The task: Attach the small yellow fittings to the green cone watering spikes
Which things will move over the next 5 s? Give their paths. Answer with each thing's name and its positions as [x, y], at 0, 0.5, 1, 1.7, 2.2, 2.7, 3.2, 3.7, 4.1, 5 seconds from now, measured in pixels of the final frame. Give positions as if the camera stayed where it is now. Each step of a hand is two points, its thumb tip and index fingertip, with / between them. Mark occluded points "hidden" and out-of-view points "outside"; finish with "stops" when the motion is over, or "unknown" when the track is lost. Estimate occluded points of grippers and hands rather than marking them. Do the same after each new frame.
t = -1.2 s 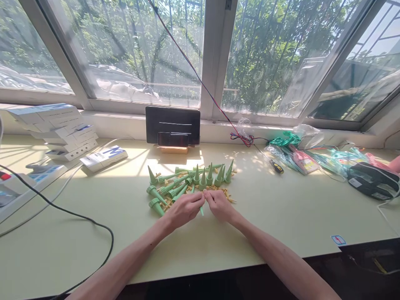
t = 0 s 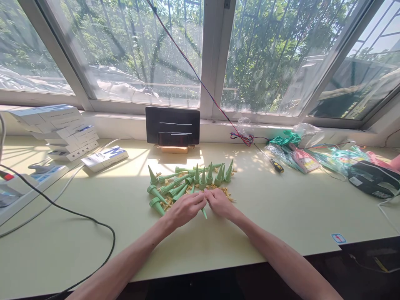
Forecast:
green cone watering spike: [202, 208] [198, 198] [197, 197] [196, 194] [192, 186] [197, 186] [200, 191] [198, 189] [199, 189] [203, 187]
small yellow fitting: hidden [206, 194] [207, 194] [208, 192] [205, 185] hidden hidden hidden hidden hidden
left hand: [199, 200]/[208, 202] [204, 196]/[208, 195] [206, 197]/[209, 192] [205, 194]/[207, 192] [202, 189]/[201, 186] [202, 188]/[199, 181] [199, 186]/[193, 192] [187, 177]/[186, 176] [193, 181]/[191, 176] [173, 173]/[180, 170]
right hand: [204, 190]/[213, 200] [206, 186]/[215, 200] [208, 185]/[216, 199] [212, 184]/[217, 199] [211, 185]/[207, 184] [202, 196]/[202, 183] [199, 201]/[202, 183] [201, 198]/[204, 184] [201, 198]/[205, 185] [206, 191]/[204, 187]

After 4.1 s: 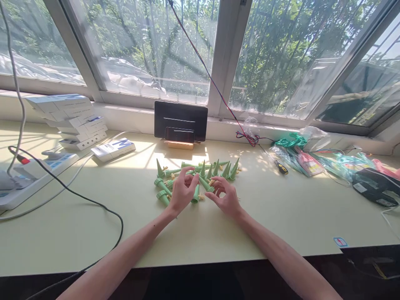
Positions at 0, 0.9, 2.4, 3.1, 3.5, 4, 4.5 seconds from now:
green cone watering spike: [205, 184] [208, 183] hidden hidden hidden hidden [225, 173]
left hand: [200, 176]/[197, 171] [180, 167]/[186, 165] [200, 183]/[203, 183] [201, 185]/[205, 185] stops
right hand: [206, 193]/[211, 181] [211, 187]/[209, 183] [225, 176]/[223, 175] [225, 173]/[225, 169] [224, 173]/[224, 172] [223, 173]/[223, 173] [220, 179]/[222, 173]

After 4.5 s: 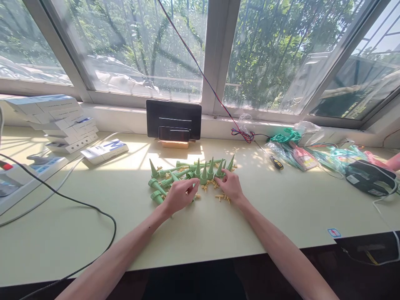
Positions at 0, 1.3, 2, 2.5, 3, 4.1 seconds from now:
green cone watering spike: [221, 171] [221, 172] [220, 172] [221, 171] [230, 168] [241, 169]
right hand: [216, 177]/[218, 171] [215, 178]/[218, 174] [215, 177]/[217, 179] [215, 175]/[218, 174] [222, 171]/[222, 169] [228, 169]/[231, 168]

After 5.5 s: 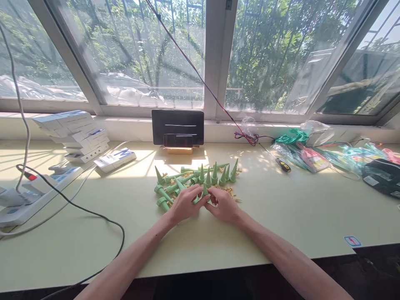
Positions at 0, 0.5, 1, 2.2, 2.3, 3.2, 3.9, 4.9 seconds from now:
green cone watering spike: [205, 190] [198, 184] [198, 182] [197, 184] [197, 184] [199, 185] [200, 187] [201, 188]
small yellow fitting: hidden hidden hidden hidden hidden [219, 189] [212, 187] [208, 189]
left hand: [207, 196]/[200, 201] [202, 188]/[199, 192] [201, 185]/[201, 178] [199, 185]/[198, 174] [200, 185]/[199, 175] [200, 186]/[200, 176] [202, 186]/[201, 177] [204, 188]/[200, 180]
right hand: [207, 202]/[208, 201] [206, 197]/[207, 195] [216, 185]/[225, 196] [218, 193]/[218, 190] [218, 193]/[219, 190] [221, 193]/[218, 191] [213, 188]/[211, 186] [212, 191]/[210, 186]

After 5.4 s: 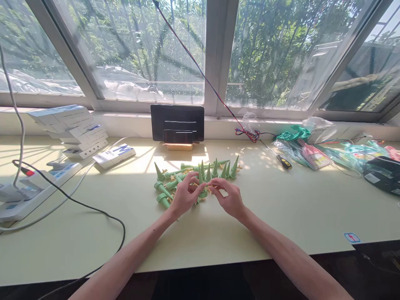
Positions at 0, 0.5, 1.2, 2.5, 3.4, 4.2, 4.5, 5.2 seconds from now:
green cone watering spike: [202, 187] [203, 187] [204, 187] [206, 183] [204, 178] [206, 179] stops
left hand: [205, 185]/[200, 177] [205, 185]/[200, 178] [205, 185]/[204, 178] [209, 192]/[205, 173] [207, 189]/[204, 174] [208, 190]/[206, 176] [208, 190]/[207, 177] [208, 191]/[209, 178]
right hand: [212, 188]/[210, 184] [213, 187]/[212, 184] [214, 185]/[213, 185] [215, 182]/[215, 186] [215, 182]/[213, 183] [215, 183]/[214, 187] [216, 183]/[215, 188] [216, 182]/[217, 193]

